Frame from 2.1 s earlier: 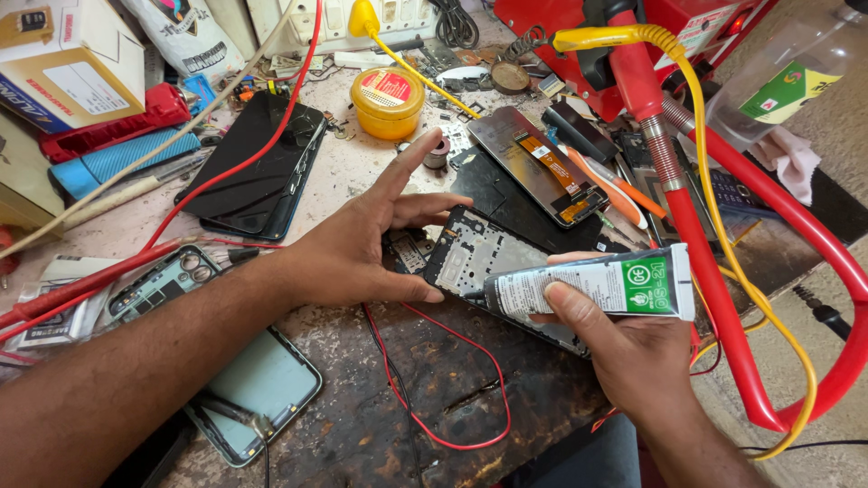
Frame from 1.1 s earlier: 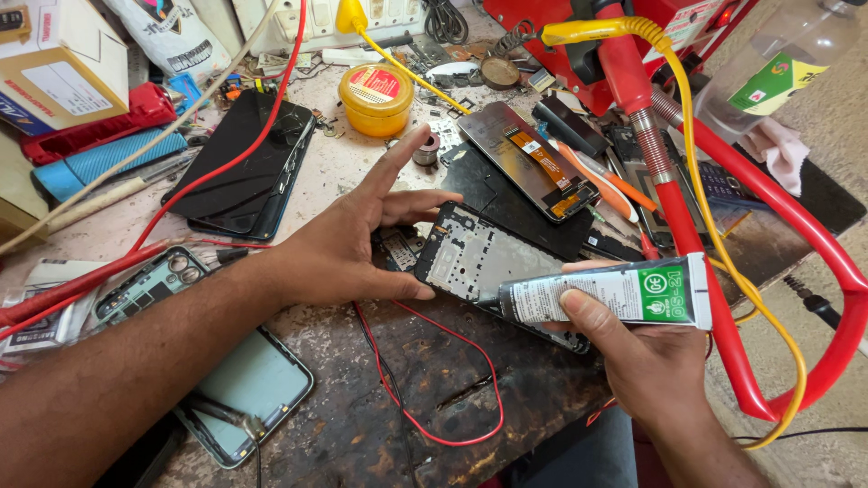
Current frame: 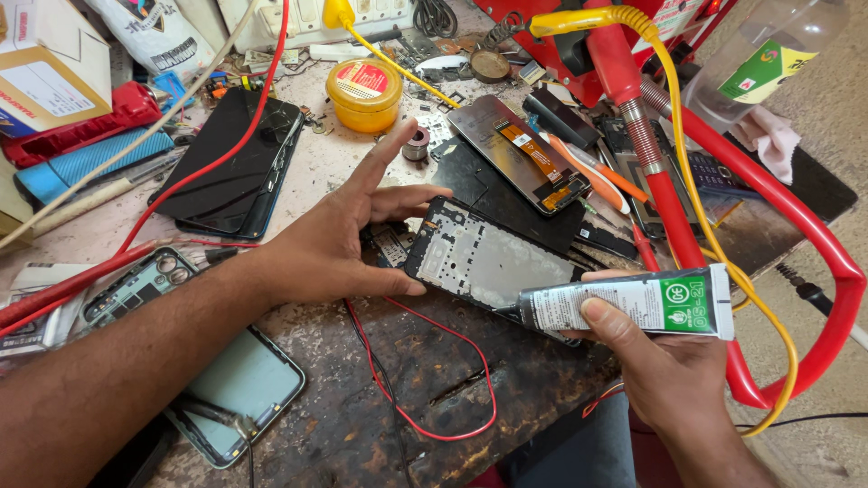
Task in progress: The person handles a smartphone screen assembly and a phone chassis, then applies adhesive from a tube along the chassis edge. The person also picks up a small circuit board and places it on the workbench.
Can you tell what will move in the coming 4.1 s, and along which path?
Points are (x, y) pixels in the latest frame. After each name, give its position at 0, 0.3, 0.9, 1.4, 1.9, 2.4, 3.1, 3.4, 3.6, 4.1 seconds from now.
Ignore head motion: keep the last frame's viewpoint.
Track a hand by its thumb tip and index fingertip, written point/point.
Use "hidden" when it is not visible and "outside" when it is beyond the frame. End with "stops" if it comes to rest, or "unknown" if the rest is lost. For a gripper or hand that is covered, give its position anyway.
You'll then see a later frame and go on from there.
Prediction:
green, white and black adhesive tube: (625, 304) (633, 308) (651, 318) (666, 327) (680, 336) (693, 346) (719, 359) (742, 353) (748, 321) (673, 242)
black phone chassis with silver plate: (498, 268) (499, 269) (501, 268) (502, 268) (506, 268) (506, 269) (506, 270) (507, 272) (511, 295) (501, 297)
left hand: (414, 292)/(405, 122) (415, 292)/(405, 123) (416, 294)/(406, 122) (418, 293)/(407, 122) (419, 294)/(409, 122) (417, 293)/(409, 122) (418, 292)/(408, 121) (418, 296)/(418, 128) (414, 320)/(454, 169) (384, 162)/(392, 122)
right hand: (596, 308)/(596, 281) (602, 313)/(603, 286) (617, 320)/(619, 294) (635, 328)/(636, 300) (649, 337)/(653, 307) (665, 347)/(672, 317) (688, 362)/(693, 333) (711, 348)/(716, 325) (782, 313)/(730, 288) (714, 237)/(667, 204)

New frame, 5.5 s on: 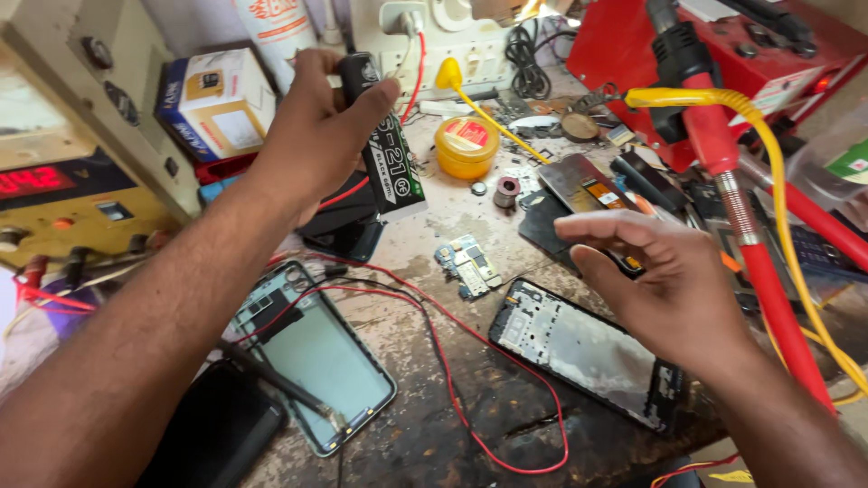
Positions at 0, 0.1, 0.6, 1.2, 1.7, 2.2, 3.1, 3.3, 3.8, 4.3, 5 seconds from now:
green, white and black adhesive tube: (384, 140) (376, 136) (378, 136) (487, 204) (496, 226) (496, 228) (496, 231) (495, 232) (497, 233) (506, 237) (513, 249)
small black tube cap: (335, 271) (335, 271) (447, 229) (621, 163) (591, 210) (592, 214) (591, 219) (590, 220) (591, 218) (610, 214) (594, 239)
left hand: (392, 84)/(366, 70) (391, 78)/(370, 52) (410, 81)/(401, 48) (528, 241)/(513, 182) (531, 278)/(530, 208) (533, 279)/(531, 211) (532, 281)/(528, 213) (532, 281)/(529, 214) (531, 284)/(531, 216) (542, 289)/(539, 218) (552, 303)/(544, 225)
right hand: (576, 256)/(562, 226) (553, 266)/(542, 244) (338, 268)/(330, 263) (620, 170)/(606, 157) (607, 207)/(585, 196) (606, 214)/(585, 203) (611, 206)/(592, 212) (612, 205)/(591, 212) (612, 207)/(590, 213) (608, 215)/(596, 204) (599, 247)/(595, 224)

